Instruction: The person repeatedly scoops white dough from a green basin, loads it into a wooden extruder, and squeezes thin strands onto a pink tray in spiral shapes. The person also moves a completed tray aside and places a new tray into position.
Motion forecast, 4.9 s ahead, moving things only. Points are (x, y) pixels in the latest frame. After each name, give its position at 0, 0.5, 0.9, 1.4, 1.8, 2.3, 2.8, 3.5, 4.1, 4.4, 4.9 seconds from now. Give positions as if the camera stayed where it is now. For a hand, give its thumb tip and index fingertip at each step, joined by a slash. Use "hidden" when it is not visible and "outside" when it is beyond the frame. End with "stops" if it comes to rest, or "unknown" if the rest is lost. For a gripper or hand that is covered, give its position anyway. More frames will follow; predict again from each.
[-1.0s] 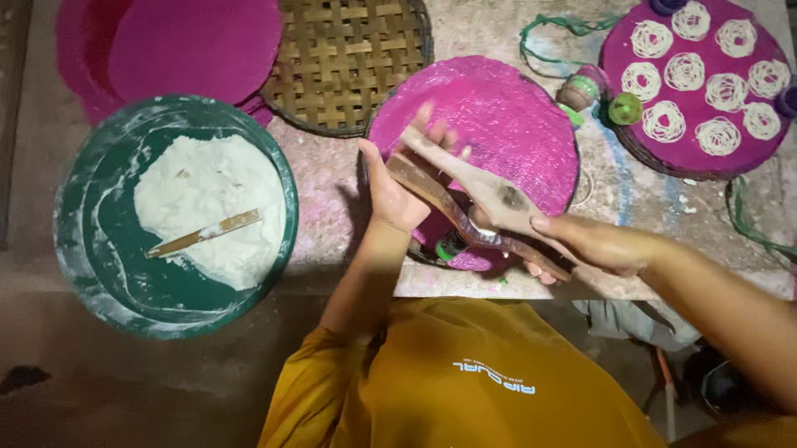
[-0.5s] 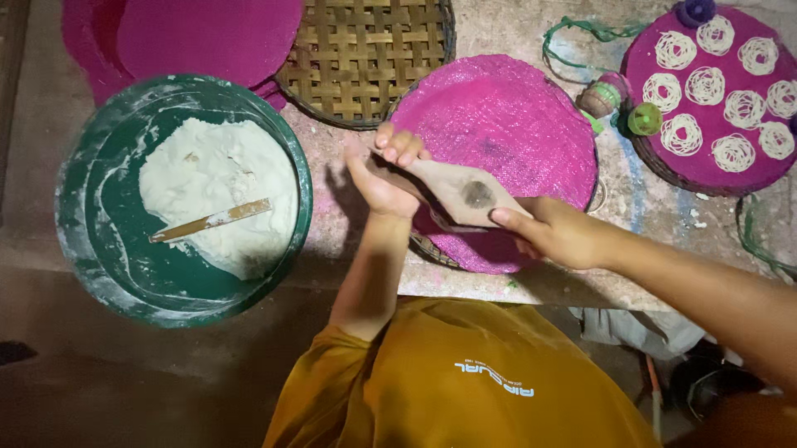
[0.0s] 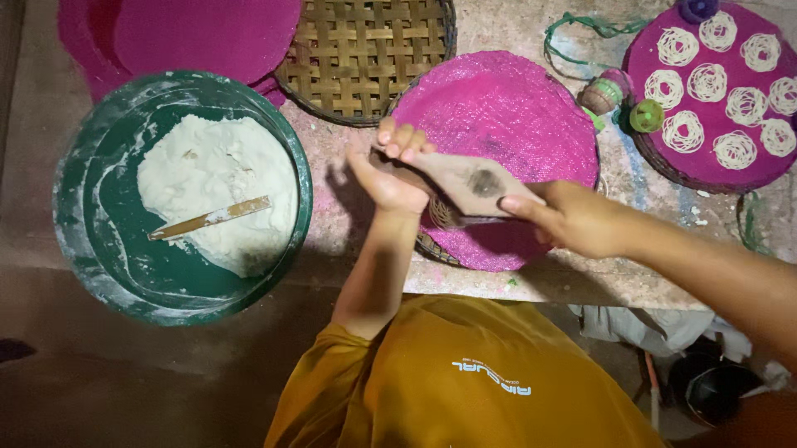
wooden dough extruder: (471, 187) (469, 160) (482, 141) (425, 129) (431, 114) (434, 92) (440, 79) (537, 95) (427, 285) (391, 364) (112, 289)
left hand: (349, 129)/(382, 143) (404, 140)/(439, 162) (427, 222)/(418, 172) (294, 83)/(333, 99) (302, 73)/(342, 91) (303, 42)/(339, 61) (376, 92)/(403, 102) (390, 192)/(390, 159) (443, 310)/(473, 265) (345, 446)/(413, 410) outside/(46, 364)
right hand: (500, 202)/(521, 222) (507, 182)/(514, 184) (521, 165)/(531, 179) (459, 137)/(472, 148) (462, 119)/(482, 129) (474, 100)/(498, 120) (477, 92)/(496, 111) (585, 133)/(547, 151) (487, 329)/(493, 275) (441, 373)/(437, 293) (279, 237)/(287, 211)

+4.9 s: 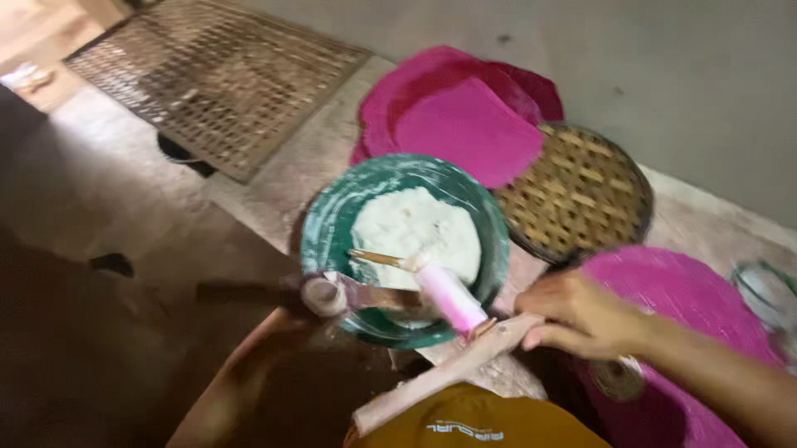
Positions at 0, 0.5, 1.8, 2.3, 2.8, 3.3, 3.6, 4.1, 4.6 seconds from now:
wooden dough extruder: (405, 317) (363, 238) (312, 248) (313, 253) (327, 246) (368, 263) (337, 241) (351, 227) (385, 229)
flat wooden spatula: (389, 261) hidden (384, 252) (419, 265) (462, 280) (428, 254) (406, 237) (417, 229) (437, 241)
left hand: (310, 374)/(374, 351) (379, 263)/(386, 258) (332, 241)/(309, 227) (330, 247)/(312, 234) (343, 242)/(311, 223) (391, 276)/(381, 242) (363, 256)/(358, 238) (366, 232)/(353, 208) (380, 236)/(365, 204)
right hand: (524, 348)/(522, 327) (426, 209)/(413, 173) (405, 263)/(404, 242) (387, 278)/(394, 279) (462, 288)/(441, 286) (413, 265)/(410, 260) (450, 246)/(429, 234) (423, 254)/(410, 231) (431, 249)/(435, 253)

